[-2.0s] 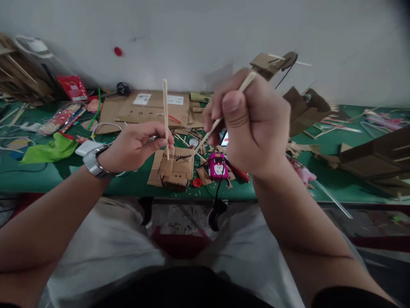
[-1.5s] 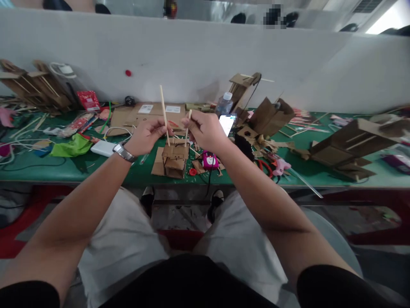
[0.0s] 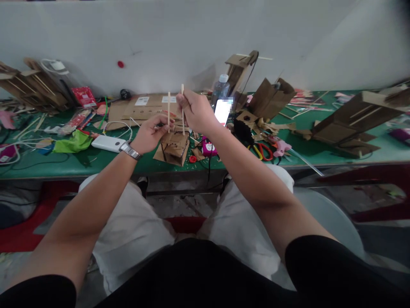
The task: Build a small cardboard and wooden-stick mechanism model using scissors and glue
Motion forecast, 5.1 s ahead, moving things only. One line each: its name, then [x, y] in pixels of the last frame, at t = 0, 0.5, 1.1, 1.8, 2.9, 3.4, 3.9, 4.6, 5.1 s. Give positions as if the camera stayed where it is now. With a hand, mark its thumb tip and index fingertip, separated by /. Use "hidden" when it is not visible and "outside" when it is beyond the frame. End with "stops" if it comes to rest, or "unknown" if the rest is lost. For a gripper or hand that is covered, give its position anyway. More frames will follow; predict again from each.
wooden stick: [169, 112] [167, 114] [166, 114] [164, 113] [167, 114] [167, 116] [167, 123] stops
wooden stick: [183, 110] [182, 111] [184, 113] [182, 121] [185, 123] stops
left hand: [170, 125]/[171, 127] [169, 128]/[169, 131] [171, 130]/[171, 134] [170, 131]/[170, 134] [169, 131]/[170, 109] [168, 132]/[164, 97] [168, 131]/[170, 111] [169, 132]/[167, 120] [169, 132]/[167, 120]
right hand: [173, 91]/[180, 110] [170, 93]/[181, 111] [175, 100]/[180, 117] [175, 115]/[182, 128] [181, 130]/[181, 123] stops

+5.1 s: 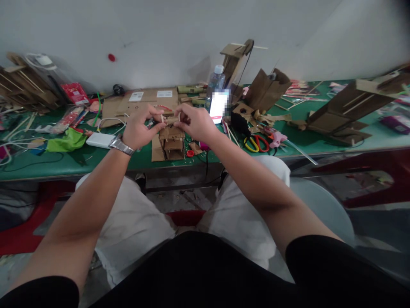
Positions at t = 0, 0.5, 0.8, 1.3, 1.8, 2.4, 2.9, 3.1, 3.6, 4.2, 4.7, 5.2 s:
left hand: [165, 126]/[162, 114] [165, 125]/[163, 114] [164, 124]/[163, 112] [164, 123]/[163, 111] [164, 123]/[162, 110] [164, 122]/[163, 111] [163, 124]/[163, 112] [165, 126]/[165, 109] [173, 130]/[169, 109] [172, 131]/[168, 108] [171, 129]/[166, 113] [163, 127]/[161, 118]
right hand: [176, 124]/[175, 117] [181, 133]/[184, 138] [163, 174]/[165, 163] [166, 172]/[165, 162] [165, 168]/[166, 162] [164, 166]/[167, 153] [166, 167]/[168, 155] [166, 167]/[168, 153] [166, 168]/[169, 158] [171, 170]/[169, 157] [174, 170]/[169, 157] [175, 169]/[169, 156]

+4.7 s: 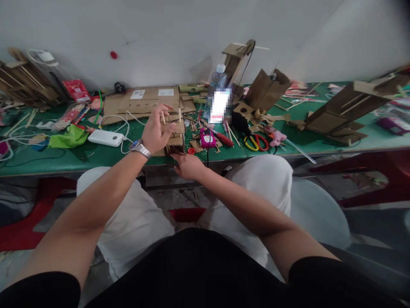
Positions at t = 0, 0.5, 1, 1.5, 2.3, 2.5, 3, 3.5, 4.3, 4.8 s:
left hand: [174, 126]/[170, 110] [166, 124]/[165, 115] [166, 124]/[164, 118] [168, 125]/[169, 118] [175, 139]/[174, 109] [175, 140]/[174, 109] [170, 129]/[172, 109] [170, 134]/[170, 105] [178, 136]/[175, 119] [179, 135]/[175, 120]
right hand: [175, 167]/[171, 154] [177, 166]/[171, 154] [178, 166]/[171, 154] [177, 167]/[171, 154] [204, 130]/[195, 130] [191, 119]/[183, 104] [187, 121]/[178, 106] [192, 123]/[184, 111] [186, 136]/[181, 120] [186, 142]/[183, 117]

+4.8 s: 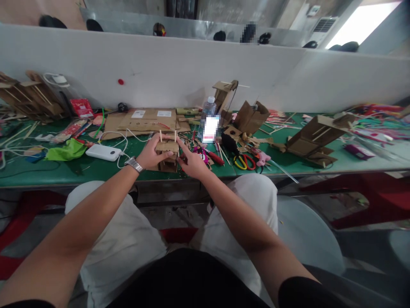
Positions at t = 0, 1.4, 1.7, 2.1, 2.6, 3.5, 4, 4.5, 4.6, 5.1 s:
wooden stick: [161, 137] [157, 125] [161, 129] [161, 134] [161, 137] stops
wooden stick: [175, 137] [171, 125] [175, 129] [176, 133] [176, 135] stops
small cardboard box model: [168, 155] [165, 142] [168, 145] [168, 143] [168, 142] [168, 143] stops
scissors with yellow and red handles: [243, 160] [260, 145] [235, 140] [196, 132] [196, 137] [191, 140] stops
left hand: [173, 153]/[170, 139] [169, 135]/[165, 130] [172, 141]/[169, 133] [173, 146]/[170, 136] [171, 146]/[170, 140] [172, 149]/[173, 137] stops
right hand: [179, 159]/[178, 137] [268, 148]/[262, 141] unknown

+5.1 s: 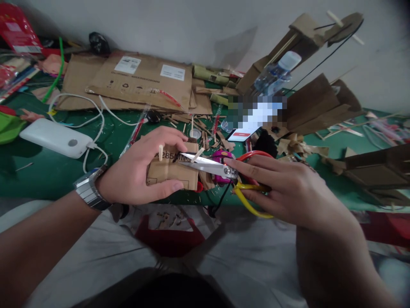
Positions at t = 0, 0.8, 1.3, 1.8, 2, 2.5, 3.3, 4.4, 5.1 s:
scissors with yellow and red handles: [233, 174] [232, 174] [233, 174] [234, 175] [234, 175] [232, 174] [224, 170] stops
right hand: [243, 181]/[222, 160] [242, 183]/[223, 162] [243, 185]/[223, 162] [244, 185]/[226, 162] [243, 185]/[225, 163] [240, 184]/[223, 160] [231, 182]/[215, 160] [230, 177]/[213, 163] [228, 178]/[212, 164]

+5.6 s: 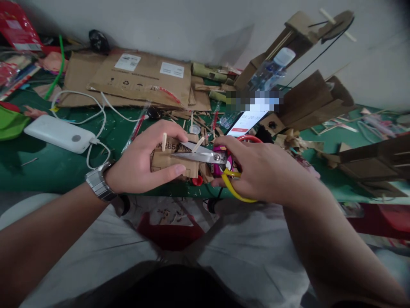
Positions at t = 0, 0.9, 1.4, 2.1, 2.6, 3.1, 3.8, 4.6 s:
scissors with yellow and red handles: [221, 159] [219, 159] [218, 159] [219, 157] [218, 156] [220, 158] [216, 158] [242, 152]
left hand: [185, 170]/[188, 144] [184, 170]/[185, 142] [184, 168]/[185, 143] [184, 167]/[180, 138] [186, 174]/[176, 122] [186, 175]/[179, 120] [187, 176]/[177, 118] [188, 180]/[170, 115]
right hand: [218, 170]/[216, 146] [229, 167]/[223, 150] [233, 169]/[223, 152] [225, 167]/[217, 144] [216, 169]/[213, 145] [221, 169]/[218, 148] [230, 170]/[217, 148] [245, 165]/[237, 154]

